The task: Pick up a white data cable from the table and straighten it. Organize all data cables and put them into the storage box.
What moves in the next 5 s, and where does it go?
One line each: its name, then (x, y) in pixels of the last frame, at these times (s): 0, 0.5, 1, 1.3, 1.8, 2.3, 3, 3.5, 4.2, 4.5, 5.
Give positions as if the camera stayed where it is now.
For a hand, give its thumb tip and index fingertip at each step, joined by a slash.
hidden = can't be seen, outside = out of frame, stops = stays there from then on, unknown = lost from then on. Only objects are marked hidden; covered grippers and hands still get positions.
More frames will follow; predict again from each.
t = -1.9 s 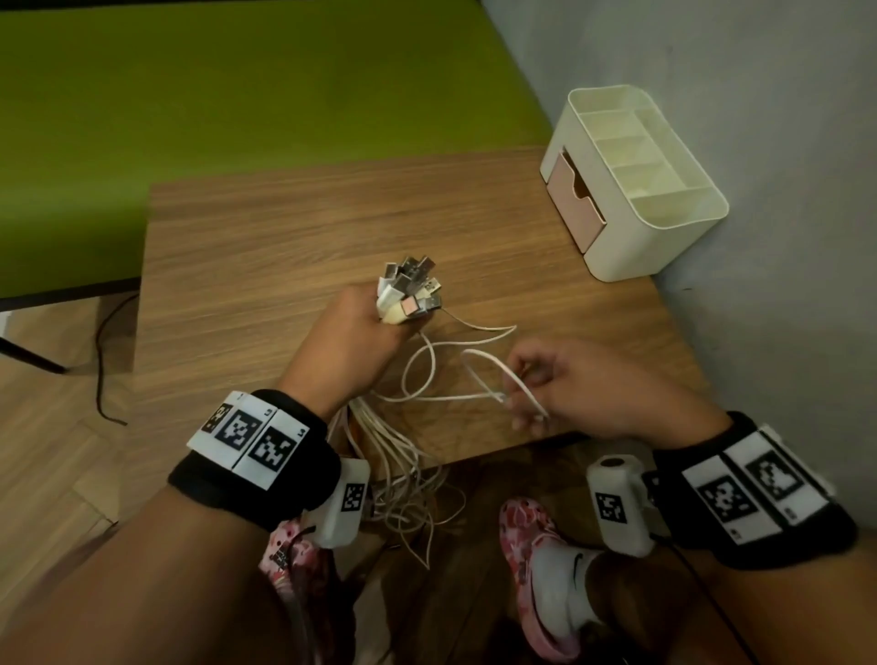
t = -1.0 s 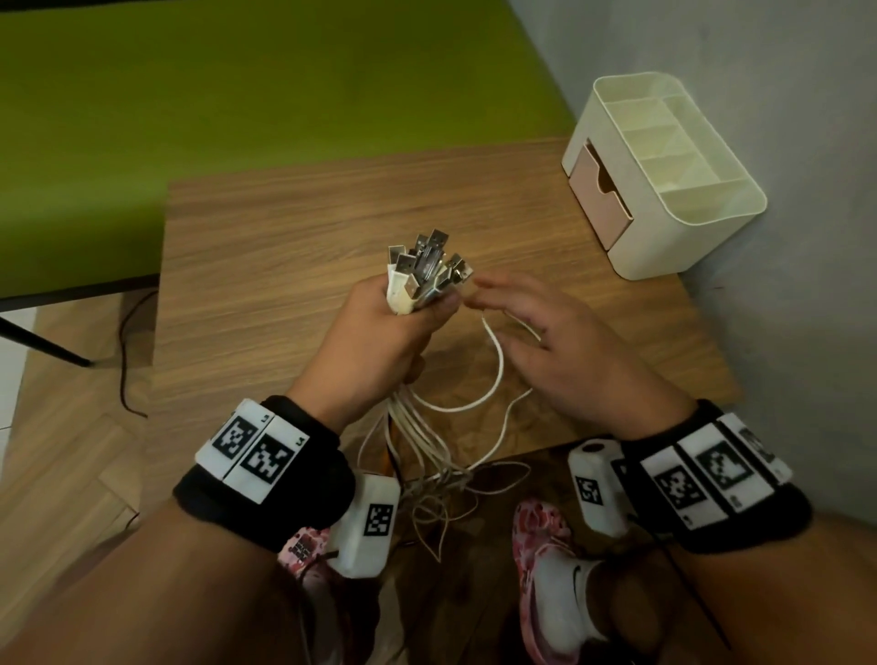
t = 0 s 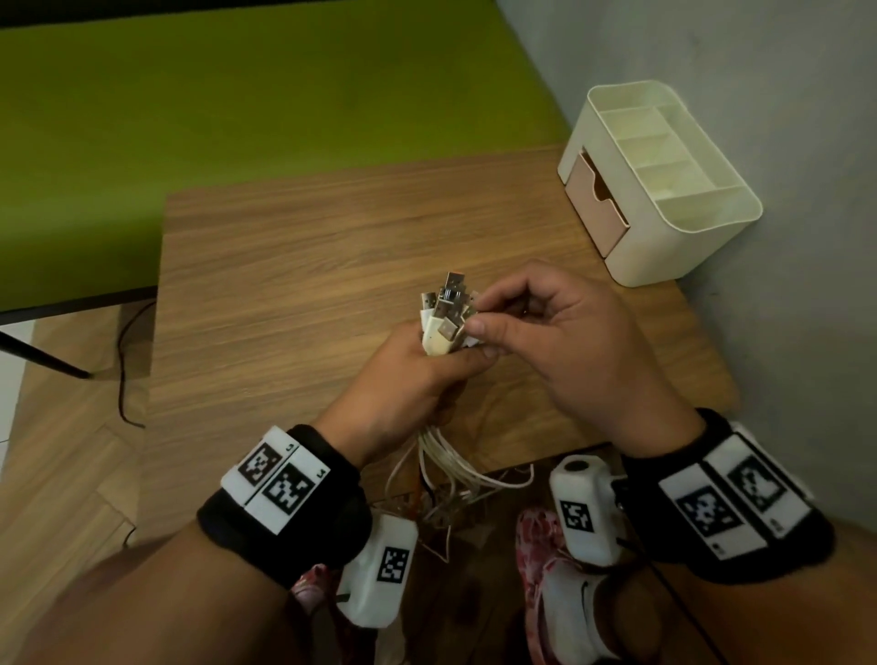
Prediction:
bundle of white, orange and black data cables: (436, 439) (437, 439) (431, 410) (398, 356) (403, 384) (425, 414) (419, 366) (228, 69) (410, 268) (413, 283) (425, 291)
left hand: (495, 353)/(487, 349) (499, 369)/(478, 373) (474, 325)/(462, 329) (415, 268)/(389, 284) (413, 270)/(380, 297) (406, 259)/(383, 294) (113, 218)/(85, 302) (91, 115)/(108, 179) (280, 236)/(267, 253) (306, 247)/(299, 259) (334, 258)/(329, 268)
right hand: (468, 323)/(476, 303) (467, 332)/(446, 289) (419, 386)/(426, 301) (398, 369)/(396, 410) (384, 400)/(395, 425) (442, 448)/(436, 449) (575, 320)/(564, 354) outside (465, 383)/(512, 329) (471, 384)/(542, 331) (463, 387)/(493, 344)

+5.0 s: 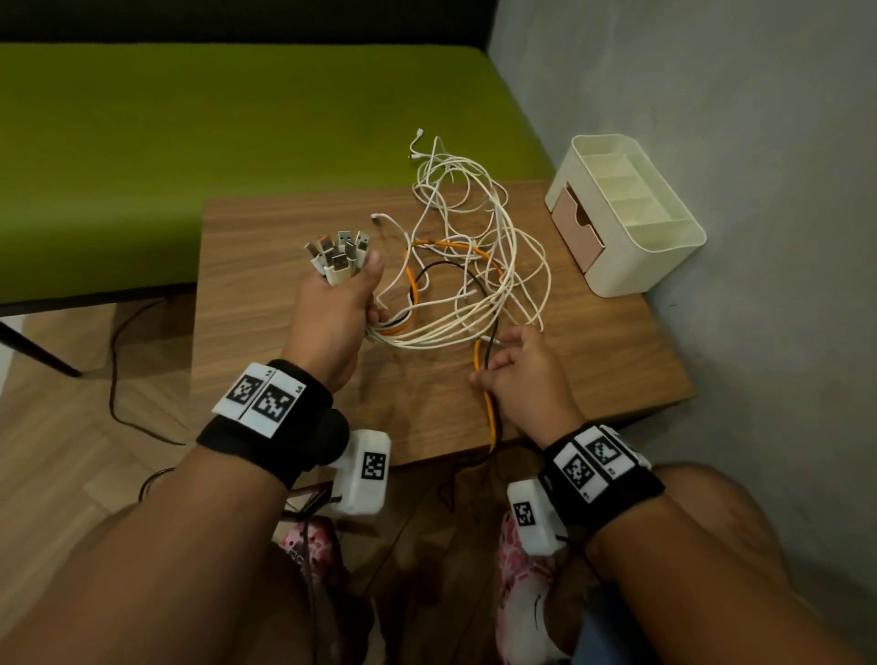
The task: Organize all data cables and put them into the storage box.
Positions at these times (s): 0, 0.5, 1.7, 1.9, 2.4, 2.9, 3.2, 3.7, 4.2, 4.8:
bundle of white, orange and black data cables: (445, 288) (424, 238) (447, 260) (443, 263) (426, 250) (446, 221) (446, 224) (452, 235) (470, 258) (462, 275)
left hand: (377, 255)/(375, 262) (348, 228)/(342, 241) (354, 231)/(352, 241) (370, 239)/(371, 251) (370, 232)/(370, 243) (439, 229)/(433, 239) (478, 234)/(467, 257) (485, 261)/(477, 257) (518, 290)/(510, 275) (514, 314)/(511, 286)
right hand: (469, 373)/(496, 337) (561, 122)/(593, 90) (582, 323)/(583, 333) (548, 236)/(545, 237) (473, 129)/(467, 131) (465, 319)/(463, 231) (439, 316)/(434, 307) (513, 214)/(502, 205) (501, 240)/(472, 212) (466, 257)/(441, 246)

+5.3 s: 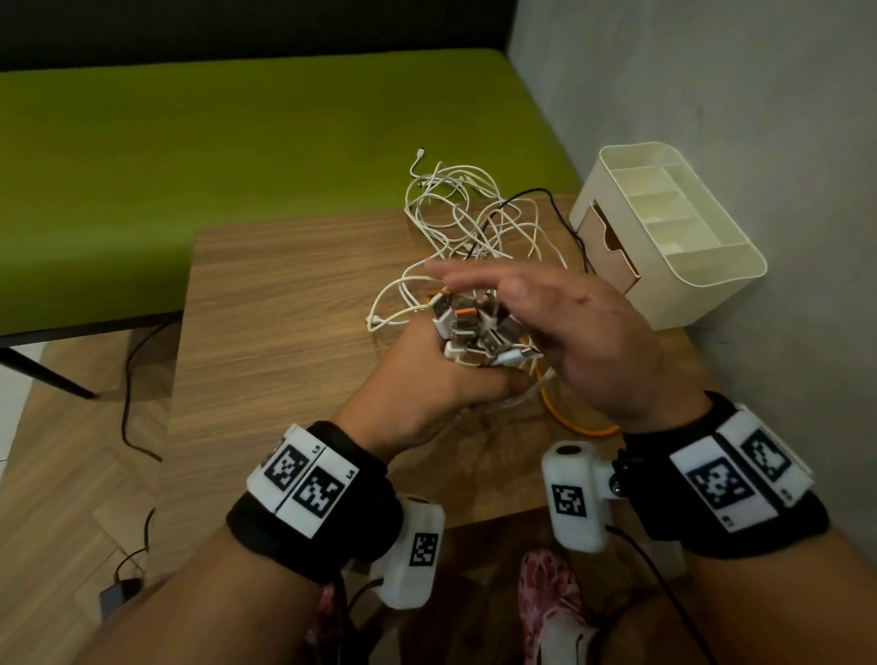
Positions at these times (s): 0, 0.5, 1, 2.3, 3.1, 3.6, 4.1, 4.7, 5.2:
bundle of white, orange and black data cables: (473, 322) (474, 314) (487, 324) (453, 287) (459, 302) (460, 322) (471, 323) (430, 272) (435, 328)
left hand: (525, 379)/(523, 339) (526, 370)/(521, 333) (533, 386)/(517, 363) (489, 305)/(470, 329) (518, 329)/(505, 341) (523, 368)/(509, 385) (539, 368)/(523, 364) (449, 274)/(430, 315) (341, 229)/(343, 268)
right hand: (499, 293)/(453, 279) (518, 301)/(505, 286) (524, 298)/(478, 267) (513, 324)/(486, 313) (502, 319)/(493, 282) (490, 337)/(448, 268) (501, 310)/(454, 257) (431, 387)/(436, 366) (471, 336)/(457, 326)

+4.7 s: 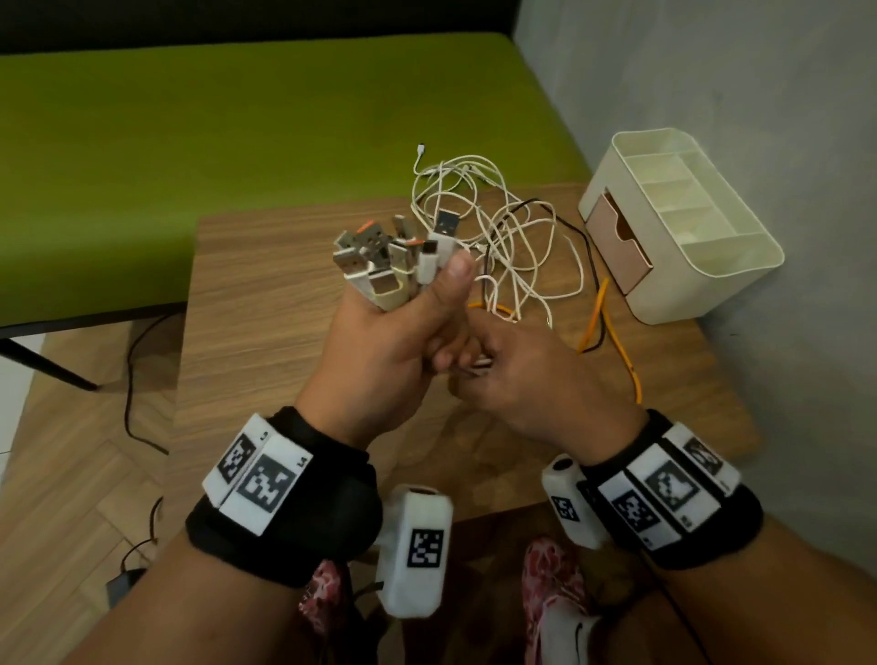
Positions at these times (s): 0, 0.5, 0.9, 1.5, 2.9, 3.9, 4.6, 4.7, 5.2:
bundle of white, orange and black data cables: (445, 261) (451, 318) (491, 320) (490, 320) (473, 284) (445, 235) (439, 249) (436, 256) (424, 294)
left hand: (469, 261)/(449, 304) (354, 215)/(356, 255) (466, 299)/(471, 320) (519, 369)/(522, 362) (485, 311)/(441, 340) (408, 246)/(391, 290) (450, 251)/(470, 265) (477, 250)/(472, 265) (434, 259)/(442, 267)
right hand: (444, 378)/(449, 357) (488, 326)/(472, 316) (505, 323)/(495, 301) (495, 336)/(505, 306) (500, 299)/(505, 276) (488, 288)/(481, 291) (462, 284)/(454, 324) (459, 287)/(448, 327) (434, 346)/(444, 301)

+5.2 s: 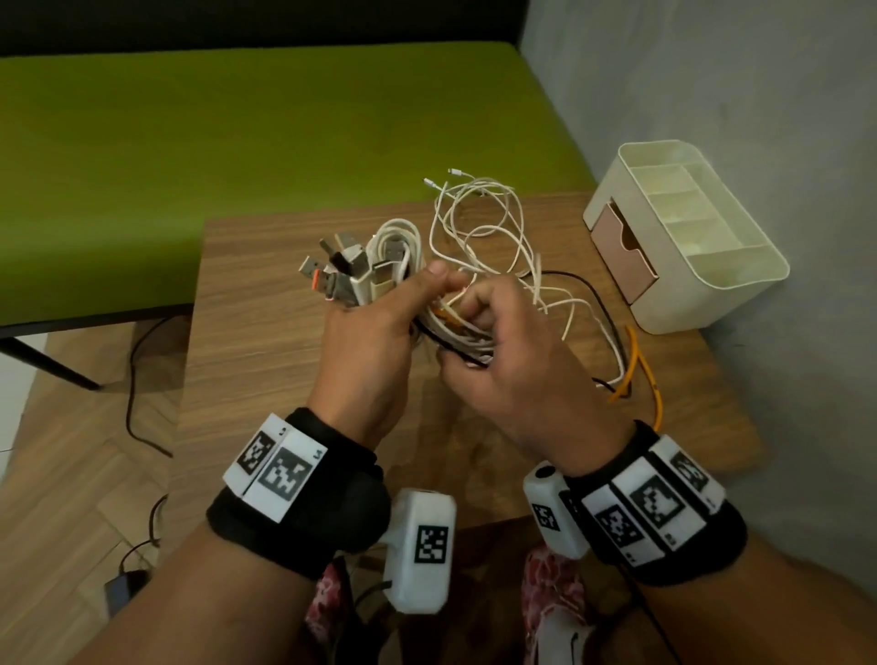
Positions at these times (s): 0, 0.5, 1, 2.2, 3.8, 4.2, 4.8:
bundle of white, orange and black data cables: (432, 302) (427, 325) (418, 308) (452, 301) (467, 304) (468, 303) (454, 296)
left hand: (443, 267)/(450, 274) (391, 239)/(374, 278) (363, 232)/(371, 271) (479, 311)/(496, 300) (518, 328)/(501, 341) (516, 327)/(509, 339) (490, 326)/(487, 339)
right hand: (441, 353)/(452, 308) (466, 355)/(472, 311) (423, 338)/(433, 274) (474, 308)/(461, 259) (455, 356)/(440, 346) (460, 318)/(447, 335) (441, 372)/(440, 361)

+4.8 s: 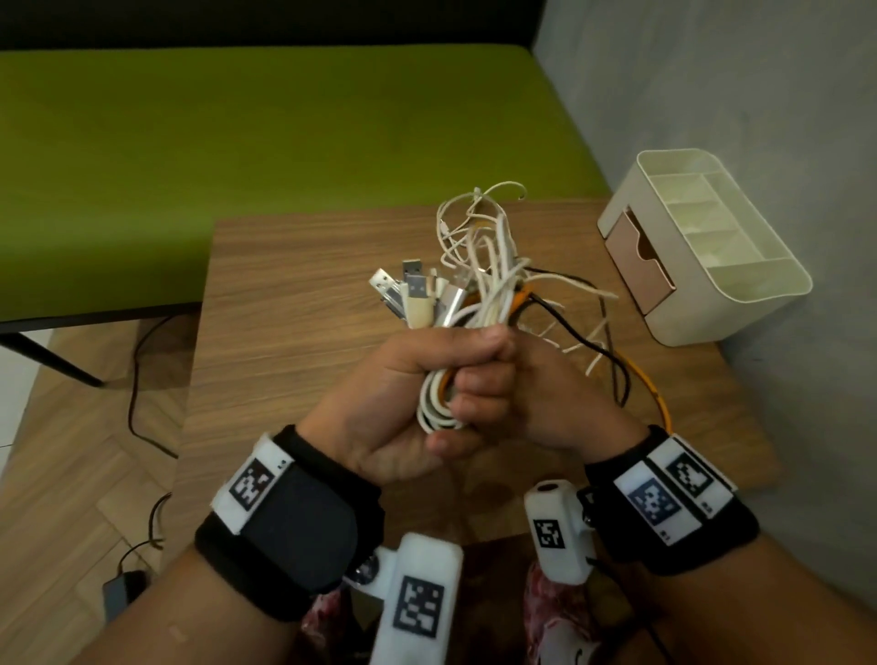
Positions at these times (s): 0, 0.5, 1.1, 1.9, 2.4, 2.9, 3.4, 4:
bundle of white, orange and black data cables: (473, 307) (440, 291) (525, 380) (496, 365) (503, 372) (466, 313) (490, 368) (470, 301)
left hand: (514, 341)/(509, 353) (468, 320)/(457, 325) (552, 467)/(539, 458) (519, 437)/(507, 434) (531, 449)/(529, 446) (485, 350)/(475, 355) (506, 446)/(494, 439) (485, 341)/(469, 340)
right hand: (455, 384)/(454, 372) (506, 343)/(493, 338) (598, 270)/(485, 285) (514, 380)/(482, 328) (524, 400)/(483, 344) (522, 320)/(531, 244) (492, 422)/(487, 252) (498, 325)/(495, 281)

